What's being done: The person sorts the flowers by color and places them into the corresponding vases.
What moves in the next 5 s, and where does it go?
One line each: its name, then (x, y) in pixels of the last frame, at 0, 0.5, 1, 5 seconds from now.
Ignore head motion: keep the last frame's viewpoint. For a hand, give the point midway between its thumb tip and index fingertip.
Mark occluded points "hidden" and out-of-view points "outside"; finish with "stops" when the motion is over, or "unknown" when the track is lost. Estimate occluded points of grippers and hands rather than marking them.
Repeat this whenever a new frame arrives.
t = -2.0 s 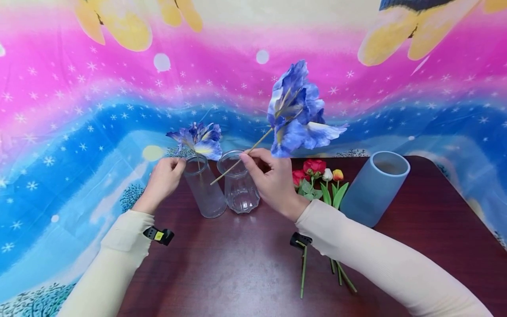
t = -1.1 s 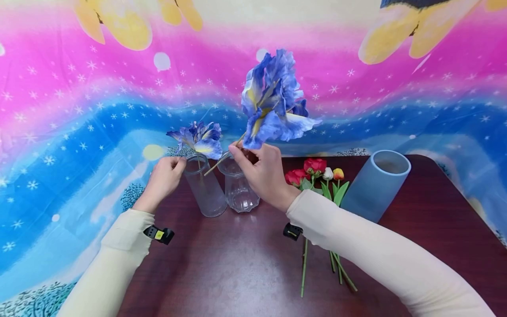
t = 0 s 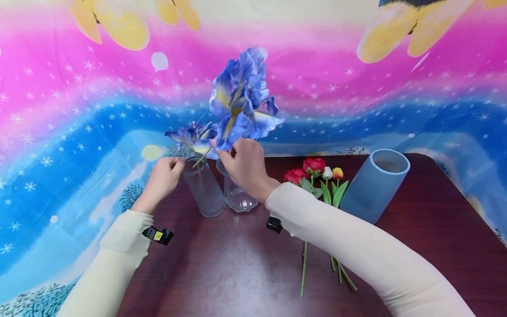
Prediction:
blue iris flower: (238, 107) (222, 116) (206, 117) (185, 155)
right hand: (227, 154) (215, 153) (212, 157) (218, 189)

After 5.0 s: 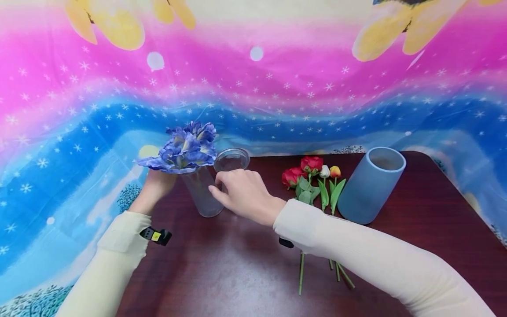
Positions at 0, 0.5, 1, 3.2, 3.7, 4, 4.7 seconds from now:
right hand: (216, 189) (227, 191) (240, 191) (292, 195) (297, 196) (299, 196) (302, 196)

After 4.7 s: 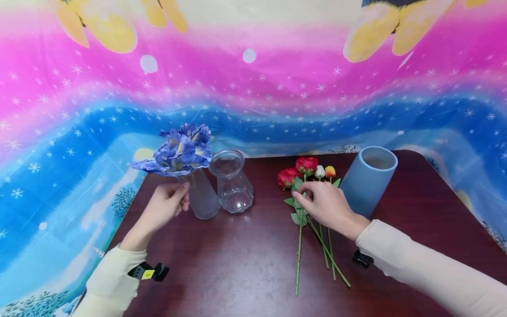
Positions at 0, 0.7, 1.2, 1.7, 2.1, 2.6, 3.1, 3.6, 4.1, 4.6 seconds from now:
red rose with leafy stem: (304, 179) (304, 179) (304, 179) (304, 179) (304, 179) (304, 179) (304, 179) (297, 198) stops
left hand: (190, 193) (213, 188) (220, 184) (219, 179) stops
right hand: (297, 196) (300, 199) (302, 208) (305, 220) (305, 229) (303, 232) (305, 233) (304, 236) (308, 233) (306, 226)

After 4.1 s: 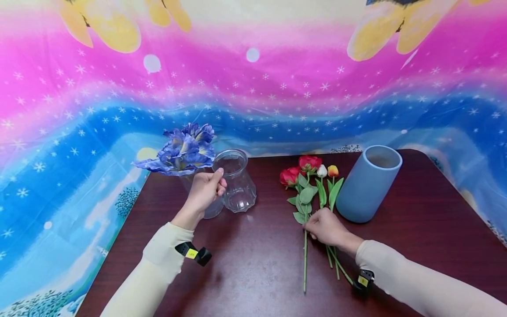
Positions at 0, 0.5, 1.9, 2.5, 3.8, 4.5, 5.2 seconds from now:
red rose with leafy stem: (306, 196) (306, 195) (308, 185) (313, 173) (351, 126) (358, 105) (342, 91)
right hand: (312, 232) (309, 226) (304, 214) (303, 205) (310, 167) (304, 144) (288, 130)

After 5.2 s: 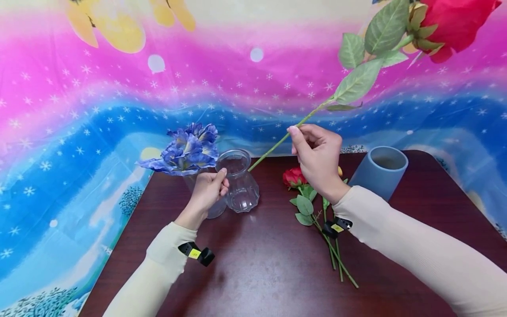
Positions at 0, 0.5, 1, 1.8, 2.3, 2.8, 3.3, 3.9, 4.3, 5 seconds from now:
red rose with leafy stem: (347, 91) (322, 85) (294, 92) (272, 104) (250, 113) (236, 120) (228, 124) (226, 127) (226, 133) (232, 134)
right hand: (292, 130) (275, 126) (260, 129) (247, 144) (238, 154) (234, 159) (230, 161) (229, 165) (228, 164) (231, 158)

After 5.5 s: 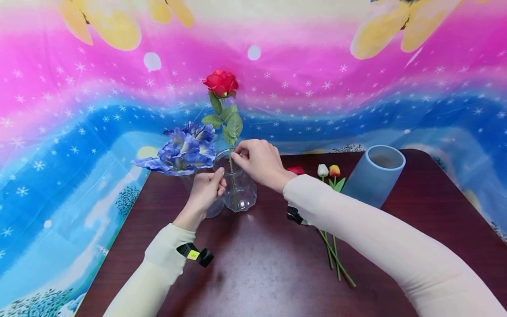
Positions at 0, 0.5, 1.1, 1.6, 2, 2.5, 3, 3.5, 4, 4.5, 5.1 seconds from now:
red rose with leafy stem: (295, 172) (295, 172) (295, 172) (295, 172) (295, 172) (295, 172) (295, 172) (295, 172) (295, 172) (295, 172) (308, 210)
right hand: (234, 155) (242, 159) (259, 173) (274, 180) (288, 188) (301, 198) (310, 210) (319, 224) (325, 238) (327, 242) (331, 241)

